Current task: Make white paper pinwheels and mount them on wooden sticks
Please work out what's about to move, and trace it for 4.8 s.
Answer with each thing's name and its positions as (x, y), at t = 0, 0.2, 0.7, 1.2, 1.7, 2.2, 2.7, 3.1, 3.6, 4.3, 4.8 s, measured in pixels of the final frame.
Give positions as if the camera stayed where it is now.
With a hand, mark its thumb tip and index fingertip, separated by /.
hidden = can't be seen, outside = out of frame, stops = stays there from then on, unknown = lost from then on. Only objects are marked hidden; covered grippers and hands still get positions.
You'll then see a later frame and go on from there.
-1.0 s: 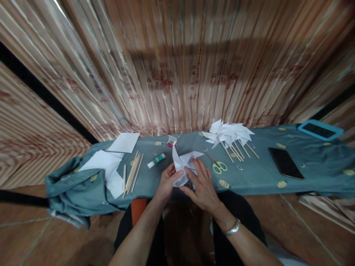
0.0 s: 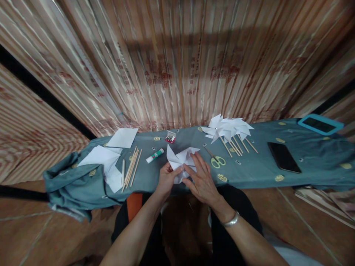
white paper pinwheel: (181, 163) (181, 163) (183, 163) (184, 163) (189, 166) (188, 167) (181, 162) (160, 152) (141, 150) (146, 150) (149, 150)
left hand: (185, 167)/(182, 162) (185, 166)/(182, 162) (186, 166)/(183, 164) (186, 166)/(183, 163) (190, 169)/(186, 165) (191, 171)/(187, 167) (181, 164)/(179, 162) (161, 154)/(159, 152) (141, 152)/(139, 151) (145, 151)/(143, 149) (149, 151)/(148, 149)
right hand: (184, 178)/(183, 166) (184, 178)/(182, 165) (188, 176)/(184, 166) (192, 173)/(185, 165) (190, 168)/(190, 167) (186, 170)/(190, 168) (194, 161)/(190, 163) (181, 166)/(181, 165) (173, 142)/(170, 144) (168, 140)/(169, 140) (169, 138)/(168, 138)

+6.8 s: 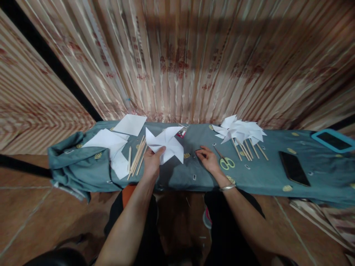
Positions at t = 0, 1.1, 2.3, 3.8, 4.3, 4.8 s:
white paper pinwheel: (165, 145) (170, 147) (177, 147) (194, 147) (197, 150) (197, 150)
left hand: (167, 147)/(163, 143) (172, 149)/(167, 146) (179, 149)/(174, 147) (195, 152)/(191, 148) (200, 155)/(195, 153) (200, 156)/(196, 154)
right hand: (198, 154)/(195, 153) (196, 163)/(194, 162) (196, 162)/(193, 165) (198, 159)/(198, 160) (200, 157)/(200, 159) (202, 157)/(201, 159)

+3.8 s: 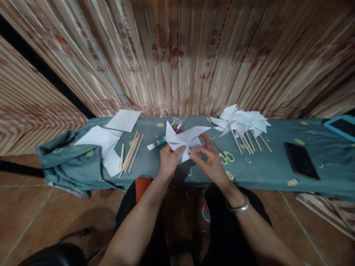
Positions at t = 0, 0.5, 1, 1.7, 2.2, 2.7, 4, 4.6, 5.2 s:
white paper pinwheel: (186, 142) (189, 144) (189, 145) (190, 147) (190, 147) (189, 146) (190, 149) stops
left hand: (187, 147)/(183, 143) (192, 150)/(187, 148) (192, 151)/(188, 149) (192, 152)/(188, 150) (193, 152)/(189, 150) (193, 151)/(189, 149) (192, 153)/(188, 150) (192, 153)/(187, 150) (191, 153)/(186, 153)

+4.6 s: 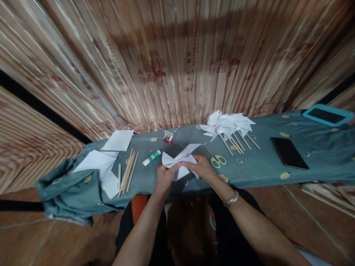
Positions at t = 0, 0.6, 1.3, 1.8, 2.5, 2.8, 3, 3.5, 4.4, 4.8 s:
white paper pinwheel: (181, 160) (179, 161) (179, 161) (179, 163) (176, 166) (169, 167) (168, 162) (172, 156) (176, 157) (169, 172)
wooden stick: (133, 171) (133, 171) (133, 171) (133, 171) (133, 171) (133, 171) (133, 171) (133, 168) (133, 163) (152, 156)
left hand: (183, 164)/(179, 161) (181, 164)/(179, 164) (180, 163)/(178, 162) (181, 166)/(178, 164) (179, 169)/(177, 167) (171, 170)/(170, 168) (156, 169)/(159, 165) (135, 168)/(137, 160) (132, 165)/(135, 161) (154, 163)/(157, 159)
right hand: (181, 163)/(182, 163) (180, 164)/(181, 164) (179, 164)/(180, 163) (179, 165)/(180, 164) (176, 169)/(178, 166) (167, 171)/(171, 168) (166, 165)/(170, 162) (173, 158)/(175, 155) (177, 160)/(179, 157) (173, 171)/(172, 168)

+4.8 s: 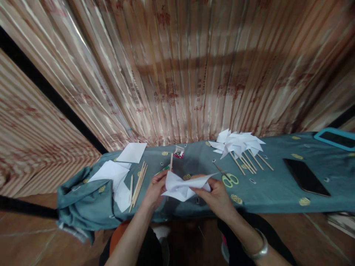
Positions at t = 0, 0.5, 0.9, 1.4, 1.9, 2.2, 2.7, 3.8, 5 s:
white paper pinwheel: (187, 186) (198, 190) (201, 189) (201, 190) (198, 173) (197, 172) (194, 174) (204, 191) (212, 212)
wooden stick: (170, 170) (186, 187) (196, 182) (197, 181) (181, 203) (186, 209) (181, 202) (197, 182) (186, 187)
left hand: (172, 176)/(173, 173) (188, 192)/(189, 191) (191, 194)/(188, 189) (192, 192)/(189, 194) (190, 193)/(190, 195) (193, 194)/(192, 196) (189, 194)/(189, 194) (190, 193)/(190, 193) (188, 186)/(188, 185)
right hand: (191, 186)/(189, 183) (200, 186)/(196, 184) (206, 183)/(200, 181) (206, 185)/(200, 183) (200, 173)/(199, 171) (199, 173)/(198, 171) (196, 175)/(194, 171) (209, 191)/(208, 190) (214, 209)/(206, 203)

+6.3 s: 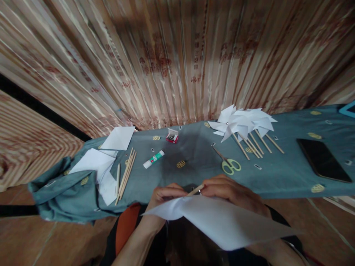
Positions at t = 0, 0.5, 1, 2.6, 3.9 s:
white paper pinwheel: (204, 214) (204, 213) (193, 191) (180, 194) (182, 192)
wooden stick: (191, 194) (191, 193) hidden hidden (182, 235)
right hand: (210, 207)/(201, 199) (208, 207)/(201, 199) (203, 188)/(198, 185) (186, 191)/(186, 190) (187, 189)/(185, 189)

